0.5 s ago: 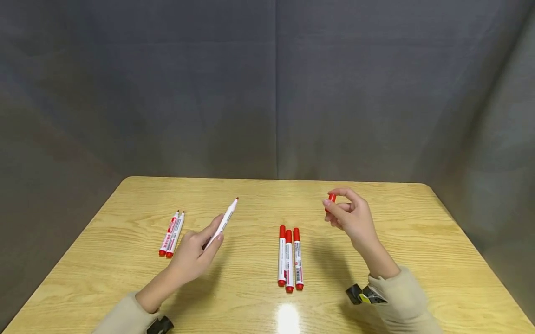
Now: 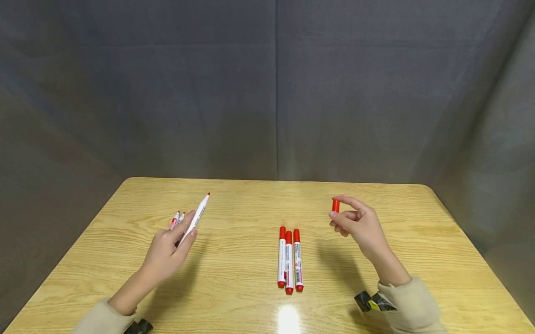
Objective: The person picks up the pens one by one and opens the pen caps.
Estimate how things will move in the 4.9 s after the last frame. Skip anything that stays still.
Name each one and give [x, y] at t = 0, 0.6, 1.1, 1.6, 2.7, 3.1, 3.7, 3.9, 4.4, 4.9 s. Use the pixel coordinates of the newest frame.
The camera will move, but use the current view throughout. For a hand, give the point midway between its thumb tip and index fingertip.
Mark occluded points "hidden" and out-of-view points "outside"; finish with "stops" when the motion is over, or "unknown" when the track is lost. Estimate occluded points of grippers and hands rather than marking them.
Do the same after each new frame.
white marker with red end: [195, 220] [170, 215] [165, 222] [165, 228] [164, 235] stops
red marker cap: [336, 206] [338, 209] [340, 210] [346, 210] [373, 211] [374, 217] [372, 220] stops
left hand: [200, 219] [177, 216] [171, 220] [172, 223] [202, 215] [209, 216] [223, 220] [234, 224] [266, 242] [278, 246]
right hand: [328, 203] [329, 207] [332, 208] [338, 208] [363, 208] [365, 212] [363, 218] [363, 220] [366, 218] [369, 213]

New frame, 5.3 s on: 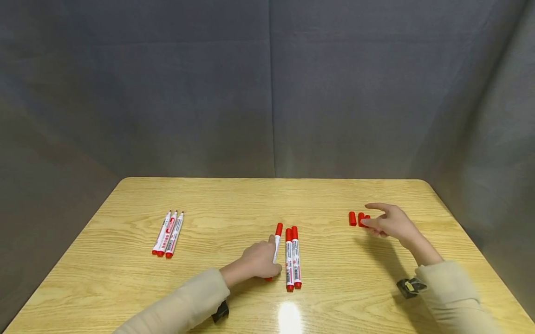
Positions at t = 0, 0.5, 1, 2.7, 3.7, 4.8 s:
white marker with red end: [275, 252] [274, 244] [282, 239] [271, 256] [242, 235] [190, 219]
red marker cap: [279, 229] [280, 224] [290, 216] [369, 193] [357, 207] [357, 210]
left hand: [275, 245] [277, 240] [284, 234] [274, 251] [248, 232] [199, 216]
right hand: [359, 211] [341, 213] [321, 209] [357, 186] [350, 196] [349, 200]

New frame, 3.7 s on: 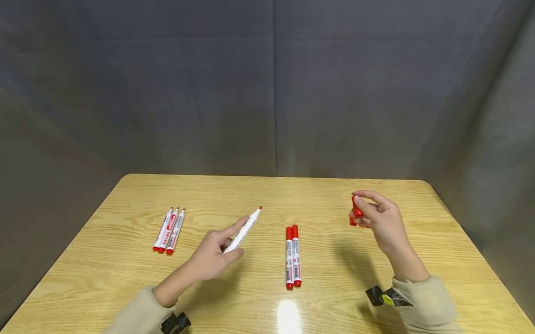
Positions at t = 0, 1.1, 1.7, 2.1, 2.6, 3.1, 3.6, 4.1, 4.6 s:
white marker with red end: [242, 231] [192, 215] [161, 216] [156, 216] [159, 224] [161, 222] [161, 222] hidden hidden
red marker cap: [357, 206] [357, 208] [362, 212] [364, 213] [364, 214] [371, 213] [375, 215] [378, 220] hidden
left hand: [248, 230] [200, 213] [172, 211] [163, 212] [166, 217] [163, 212] [175, 205] [188, 210] unknown
right hand: [350, 195] [350, 198] [354, 201] [355, 202] [356, 203] [361, 202] [363, 202] [368, 207] unknown

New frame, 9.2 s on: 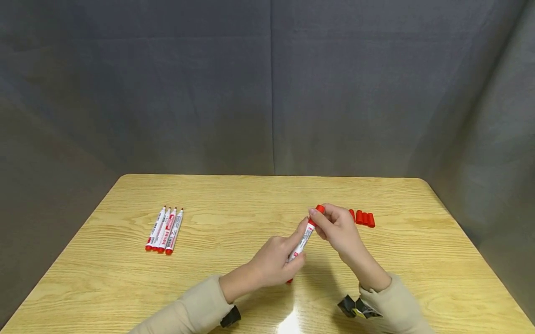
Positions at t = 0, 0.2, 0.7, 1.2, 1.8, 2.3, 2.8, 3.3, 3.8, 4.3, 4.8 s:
white marker with red end: [302, 242] [305, 243] [293, 260] [263, 247] [238, 237] [215, 226] [188, 236] [185, 236] [179, 252] [179, 247] [179, 241]
red marker cap: [318, 213] [320, 216] [380, 200] [362, 207] [359, 206] [357, 206] [357, 204] [358, 204] [366, 207] [377, 211] [379, 216]
left hand: [305, 231] [308, 234] [296, 251] [272, 236] [249, 225] [226, 215] [198, 212] [193, 233] [198, 221] [214, 219] [226, 219]
right hand: [311, 216] [314, 217] [368, 199] [352, 202] [350, 203] [348, 205] [348, 203] [348, 203] [356, 204] [367, 209] [370, 214]

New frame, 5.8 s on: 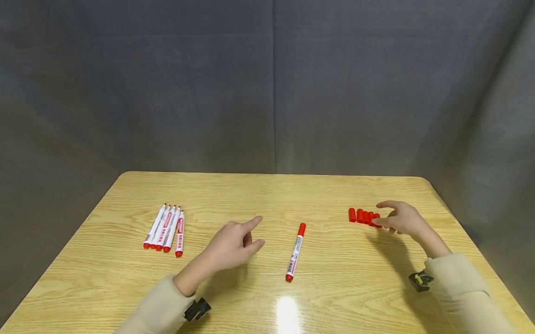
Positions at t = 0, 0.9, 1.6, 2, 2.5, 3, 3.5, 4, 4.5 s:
white marker with red end: [295, 254] [296, 252] [300, 245] [302, 241] [302, 236] [296, 257] [273, 233] [243, 217] hidden
red marker cap: [302, 229] [302, 229] [306, 225] [313, 215] [314, 210] [361, 183] [353, 195] [351, 199] hidden
left hand: [265, 226] [295, 245] [298, 245] [301, 238] [303, 230] [295, 248] [276, 229] [247, 216] unknown
right hand: [370, 211] [338, 211] [312, 214] [306, 212] [306, 204] [350, 175] [347, 188] [346, 192] unknown

